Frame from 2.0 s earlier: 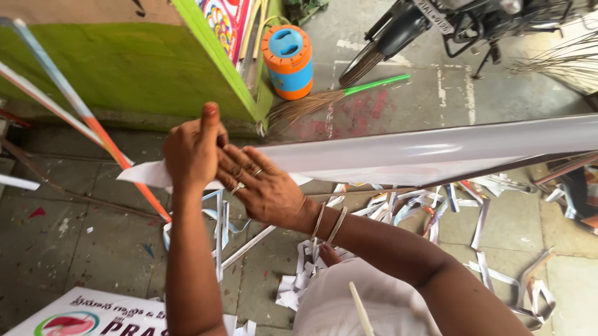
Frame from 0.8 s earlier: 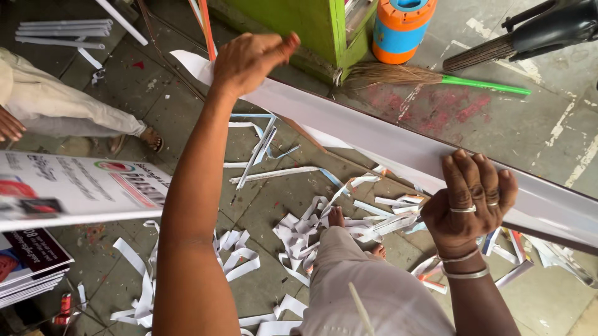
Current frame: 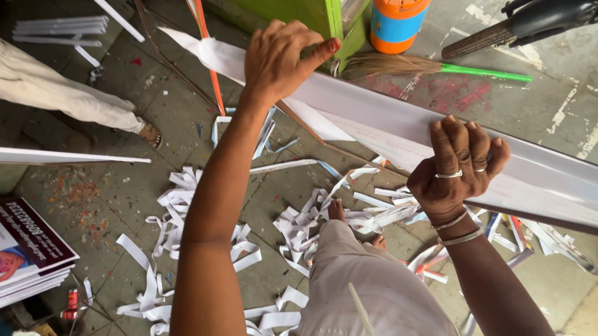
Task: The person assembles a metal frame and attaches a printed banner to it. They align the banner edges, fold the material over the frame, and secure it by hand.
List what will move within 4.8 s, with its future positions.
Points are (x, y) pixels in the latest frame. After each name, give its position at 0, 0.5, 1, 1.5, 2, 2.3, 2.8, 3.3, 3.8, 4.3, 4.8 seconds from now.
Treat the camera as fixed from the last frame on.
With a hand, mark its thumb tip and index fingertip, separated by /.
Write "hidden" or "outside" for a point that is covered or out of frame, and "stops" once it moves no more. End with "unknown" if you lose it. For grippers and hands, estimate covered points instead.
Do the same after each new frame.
white printed banner: (383, 135) (385, 93) (426, 91) (440, 88) (475, 106) (465, 113) (444, 114) (441, 114) (485, 120) (478, 120) (453, 90)
rectangular metal frame: (374, 163) (385, 134) (416, 126) (430, 127) (471, 118) (460, 125) (444, 114) (441, 114) (485, 120) (472, 130) (444, 116)
small white glue bottle with long nozzle: (363, 313) (363, 313) (363, 313) (363, 313) (363, 313) (390, 291) (552, 134) (501, 91) outside outside (455, 122)
left hand: (336, 52)/(317, 46) outside/(315, 16) outside/(311, 15) outside (457, 91)/(463, 8) (414, 59)/(430, 51) (443, 31)/(429, 39) (445, 33)/(432, 41) (454, 32)/(428, 45) (432, 71)/(455, 35) (416, 57)/(448, 30)
right hand: (443, 152)/(436, 122) (462, 103)/(458, 72) (528, 101)/(517, 66) (564, 123)/(579, 78) (562, 118)/(587, 66) (421, 300)/(399, 271) (535, 133)/(572, 119) (488, 83)/(516, 68) outside outside (475, 103)/(502, 88)

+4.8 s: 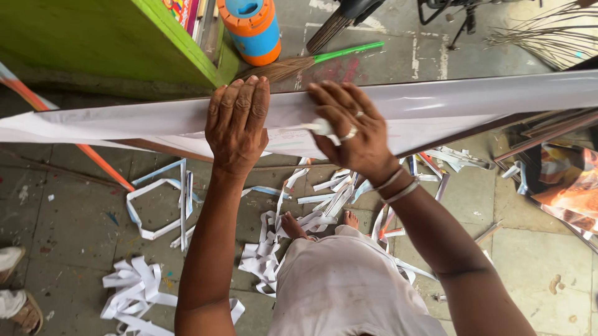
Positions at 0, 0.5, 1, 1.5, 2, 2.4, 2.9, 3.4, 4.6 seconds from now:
white printed banner: (294, 121) (316, 112) (338, 109) (341, 112) (342, 116) (345, 117) (339, 122) (321, 119) (350, 123)
rectangular metal frame: (299, 145) (318, 134) (334, 128) (336, 133) (342, 133) (340, 139) (338, 139) (320, 136) (348, 140)
small white glue bottle with long nozzle: (324, 128) (386, 119) (386, 118) (383, 116) (382, 111) (381, 112) (381, 117) (384, 118) (375, 117)
left hand: (254, 103)/(263, 77) (258, 96)/(264, 62) (322, 84)/(320, 69) (323, 79)/(322, 53) (323, 79)/(325, 50) (322, 80)/(326, 51) (308, 89)/(322, 53) (247, 101)/(246, 63) (351, 88)/(354, 57)
right hand: (317, 124)/(326, 109) (368, 110)/(381, 100) (368, 105)/(382, 99) (370, 101)/(382, 97) (369, 97)/(381, 94) (368, 97)/(382, 95) (370, 104)/(383, 102) (373, 105)/(387, 101) (364, 113)/(378, 100)

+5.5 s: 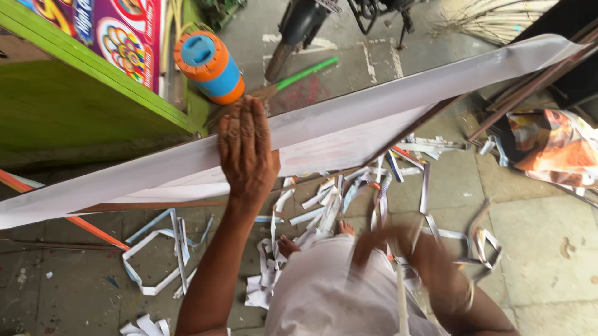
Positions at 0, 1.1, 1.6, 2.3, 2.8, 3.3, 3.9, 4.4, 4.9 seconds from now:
white printed banner: (304, 145) (125, 173) (73, 233) (195, 234) (268, 193) (323, 119) (153, 216) (155, 197) (165, 197)
rectangular metal frame: (304, 168) (157, 164) (83, 245) (198, 237) (287, 219) (323, 119) (189, 208) (189, 187) (194, 182)
left hand: (261, 136)/(255, 102) outside (142, 227)/(141, 218) (169, 236)/(168, 235) (181, 201)/(173, 188) (213, 187)/(196, 181) (111, 182)/(114, 176) (61, 169)/(74, 165) (124, 172)/(93, 150)
right hand: (412, 238)/(380, 244) (296, 168)/(301, 157) (299, 199)/(286, 183) (354, 212)/(363, 202) (486, 112)/(492, 103) unknown

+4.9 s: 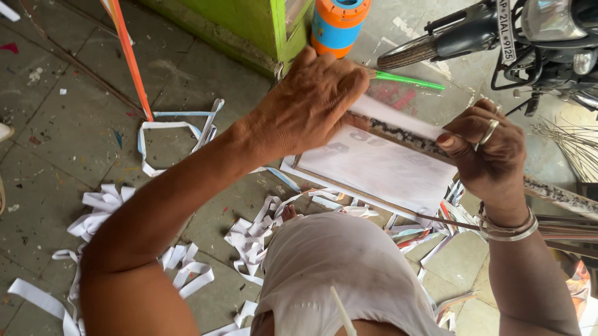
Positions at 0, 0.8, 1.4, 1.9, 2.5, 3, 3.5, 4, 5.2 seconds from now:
white printed banner: (378, 163) (378, 156) (353, 156) (349, 156) (378, 160) (380, 144) (375, 159) (359, 170) (353, 117)
rectangular metal frame: (435, 177) (430, 175) (417, 181) (414, 181) (435, 183) (458, 182) (429, 197) (406, 200) (451, 156)
small white glue bottle with long nozzle: (344, 314) (339, 305) (408, 145) (393, 142) (485, 182) (431, 324) (346, 292) stops
left hand: (361, 113)/(366, 77) (331, 133)/(337, 104) (328, 134)/(348, 81) (323, 136)/(343, 78) (327, 136)/(349, 78) (326, 137)/(367, 69) (316, 152)/(356, 123) (307, 137)/(315, 135) (319, 88)/(308, 90)
right hand: (433, 136)/(448, 144) (364, 316)/(350, 275) (383, 151)/(413, 131) (366, 143)/(389, 127) (468, 180)/(491, 172) (454, 317)/(423, 290) (366, 128)/(333, 117) (398, 187)/(387, 171) (393, 132)/(390, 130)

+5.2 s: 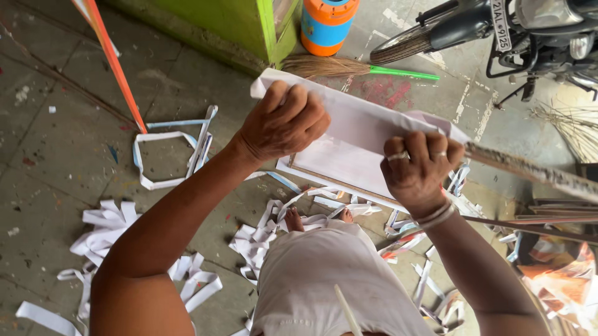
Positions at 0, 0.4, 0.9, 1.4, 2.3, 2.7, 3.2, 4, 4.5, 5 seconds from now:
white printed banner: (355, 140) (364, 147) (358, 150) (359, 150) (363, 155) (367, 154) (376, 155) (386, 151) (389, 101) (486, 146)
rectangular metal frame: (458, 177) (464, 184) (460, 180) (463, 181) (474, 179) (484, 181) (488, 183) (463, 179) (491, 132) (529, 181)
left hand: (318, 113)/(307, 116) (374, 135)/(344, 102) (396, 92)/(362, 105) (389, 87)/(362, 95) (406, 96)/(370, 117) (405, 89)/(373, 112) (401, 87)/(388, 74) (385, 95)/(386, 61) (368, 27)/(349, 36) (420, 47)/(384, 63)
right hand: (395, 150)/(393, 151) (395, 143)/(390, 148) (399, 141)/(391, 143) (396, 141)/(390, 142) (388, 137)/(384, 145) (393, 137)/(388, 143) (398, 150)/(395, 137) (459, 102)/(459, 99) (556, 73)/(554, 65) outside

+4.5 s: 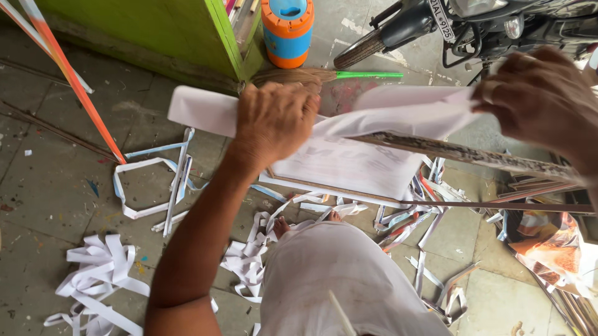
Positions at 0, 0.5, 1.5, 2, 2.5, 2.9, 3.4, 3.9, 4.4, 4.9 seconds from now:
white printed banner: (346, 145) (433, 175) (382, 190) (381, 196) (492, 232) (523, 237) (556, 257) (548, 243) (517, 237) (520, 235)
rectangular metal frame: (430, 168) (472, 202) (403, 208) (401, 217) (490, 256) (514, 259) (554, 262) (555, 252) (522, 250) (526, 246)
small white glue bottle with long nozzle: (343, 315) (343, 315) (343, 315) (343, 315) (343, 315) (343, 315) (343, 315) outside outside outside
left hand: (314, 93)/(302, 95) (358, 107)/(334, 117) unknown
right hand: (479, 107)/(476, 101) (566, 191)/(579, 182) (596, 230)/(597, 221) (595, 247)/(594, 240) outside outside outside outside outside outside

